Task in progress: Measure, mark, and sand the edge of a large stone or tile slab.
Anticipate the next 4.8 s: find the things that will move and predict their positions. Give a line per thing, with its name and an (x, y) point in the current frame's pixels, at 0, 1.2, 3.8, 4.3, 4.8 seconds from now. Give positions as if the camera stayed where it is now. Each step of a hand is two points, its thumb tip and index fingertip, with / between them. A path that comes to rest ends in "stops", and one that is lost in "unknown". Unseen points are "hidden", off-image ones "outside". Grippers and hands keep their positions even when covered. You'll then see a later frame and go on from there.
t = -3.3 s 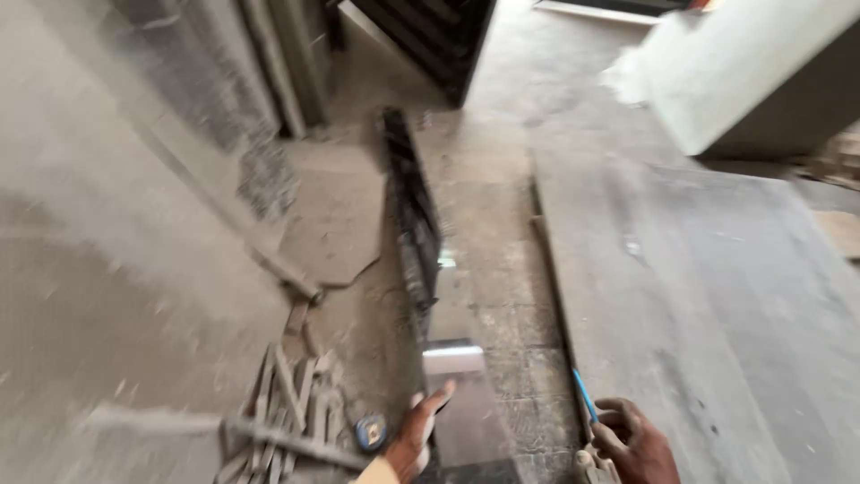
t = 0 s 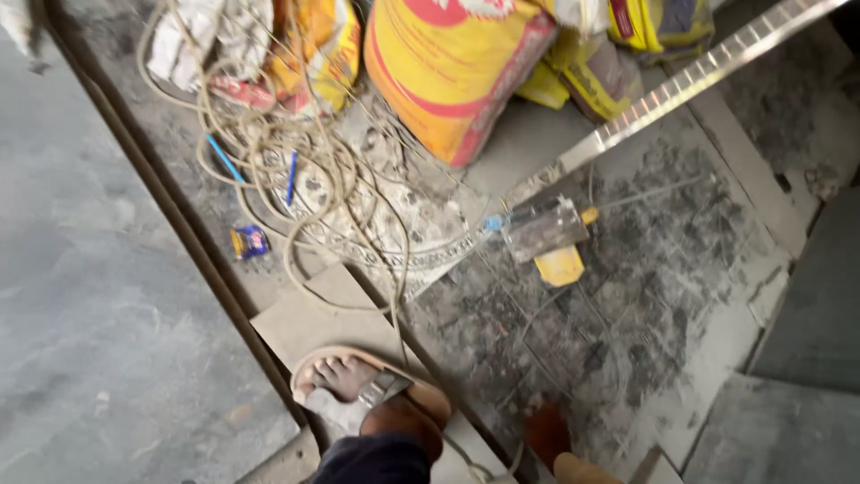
long beige water tube: (322, 215) (322, 230) hidden hidden outside
left hand: (372, 467)/(358, 457) (354, 424)/(340, 406) unknown

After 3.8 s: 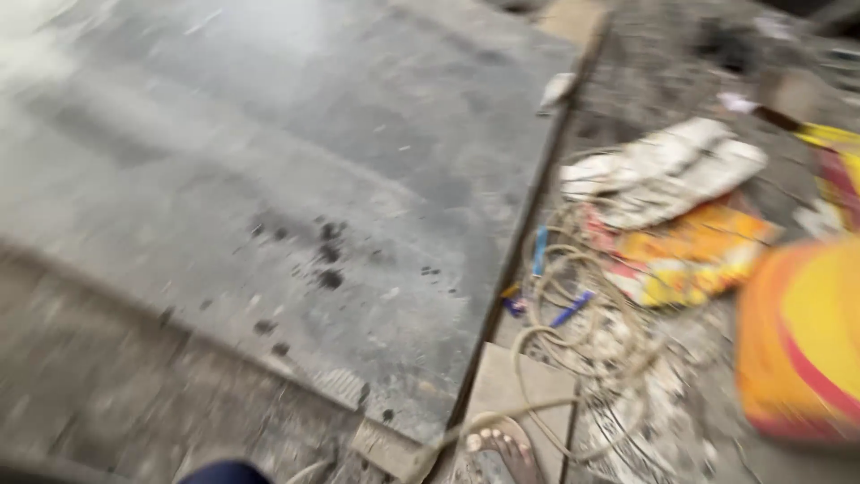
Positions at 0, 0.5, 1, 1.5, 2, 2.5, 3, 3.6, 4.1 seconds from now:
long beige water tube: hidden hidden outside outside outside (436, 477) (465, 461) outside outside

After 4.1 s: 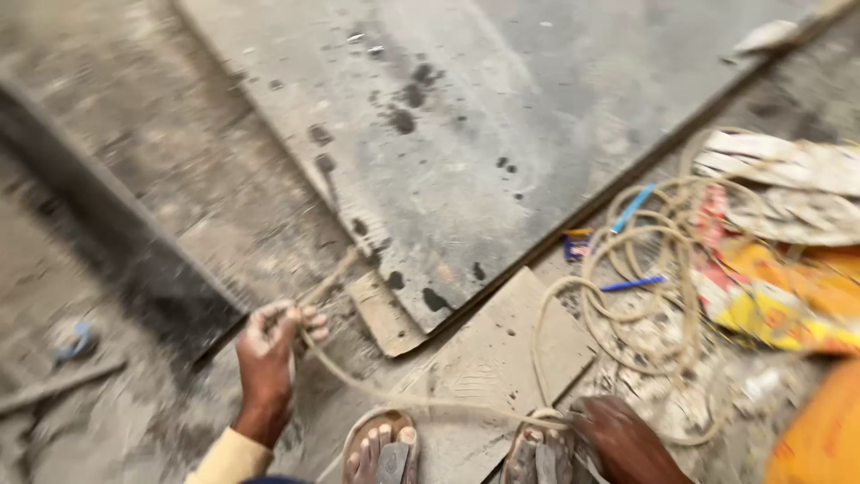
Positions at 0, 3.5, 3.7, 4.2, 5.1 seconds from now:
long beige water tube: (390, 398) (387, 308) (388, 382) (326, 395) (318, 391)
yellow handheld stone cutter: hidden (580, 301) (540, 306) (476, 315) (461, 303)
left hand: (294, 312)/(291, 306) (359, 270)/(361, 264) (340, 327)/(332, 326) (429, 393)/(429, 389) (437, 363)/(428, 375)
right hand: (594, 438)/(577, 422) (606, 351)/(596, 311) (557, 362)/(548, 312) (484, 371)/(482, 335) (456, 351)/(465, 325)

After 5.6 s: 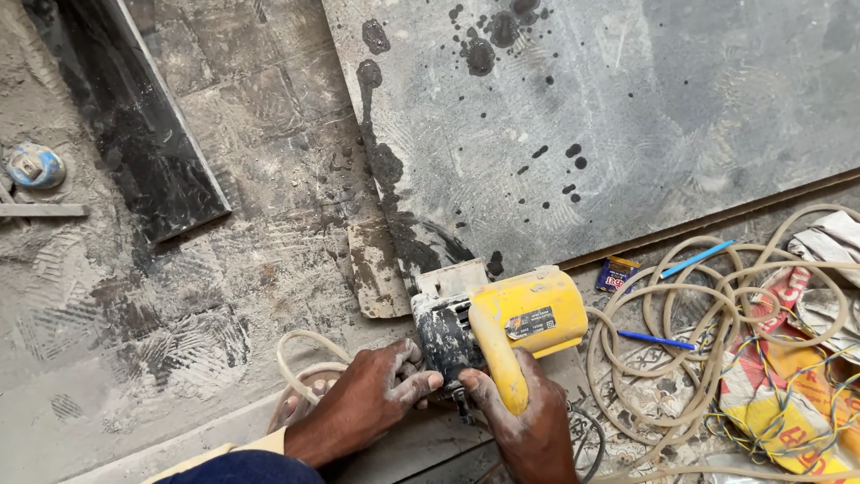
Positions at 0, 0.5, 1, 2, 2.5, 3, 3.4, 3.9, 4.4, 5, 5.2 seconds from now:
long beige water tube: (293, 344) (294, 339) (298, 334) (303, 328) (305, 325) (306, 326) (309, 322) (314, 324) (318, 320) (323, 317) (324, 315)
yellow handheld stone cutter: (494, 324) (496, 319) (500, 316) (499, 315) (498, 314) (497, 312) (497, 311) (497, 308) stops
left hand: (439, 378)/(422, 376) (440, 377)/(421, 371) (439, 373)/(422, 363) (438, 367)/(422, 356) (438, 367)/(420, 351) (438, 365)/(425, 350) (432, 362)/(419, 348) (435, 362)/(420, 345) stops
right hand: (467, 375)/(486, 353) (470, 372)/(490, 353) (469, 368)/(489, 349) (468, 362)/(492, 331) (468, 362)/(489, 336) (466, 359)/(487, 339) (465, 357)/(487, 341) (468, 354)/(486, 336) stops

